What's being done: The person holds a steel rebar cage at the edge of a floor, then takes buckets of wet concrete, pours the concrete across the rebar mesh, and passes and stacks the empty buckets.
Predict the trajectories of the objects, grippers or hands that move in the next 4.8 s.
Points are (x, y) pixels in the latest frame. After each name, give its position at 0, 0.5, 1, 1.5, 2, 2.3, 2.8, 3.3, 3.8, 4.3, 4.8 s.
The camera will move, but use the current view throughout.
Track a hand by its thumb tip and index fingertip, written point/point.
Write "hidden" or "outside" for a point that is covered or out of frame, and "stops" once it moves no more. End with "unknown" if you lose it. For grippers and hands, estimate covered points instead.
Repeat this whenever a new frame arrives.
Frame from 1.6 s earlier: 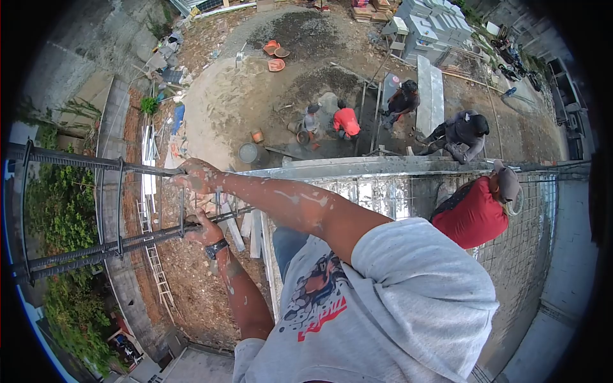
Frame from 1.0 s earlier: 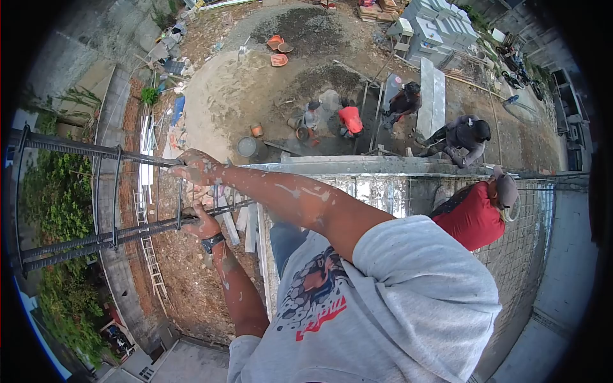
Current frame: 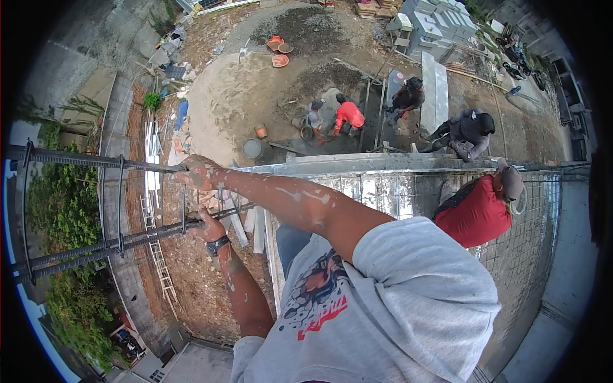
left hand: (201, 204)/(187, 218) (200, 206)/(186, 214) (200, 206)/(186, 213) (200, 206)/(187, 214) (200, 205)/(187, 213) (201, 205)/(185, 215) (202, 206)/(184, 219) (212, 209)/(192, 208) (216, 215)/(194, 210) stops
right hand: (176, 179)/(184, 179) (177, 180)/(179, 177) (179, 181)/(179, 176) (179, 180)/(177, 177) (175, 180)/(178, 180) (176, 180)/(177, 177) (175, 180)/(183, 176) (178, 176)/(181, 168) (182, 175)/(178, 174) (187, 174)/(181, 170) (188, 172)/(179, 165)

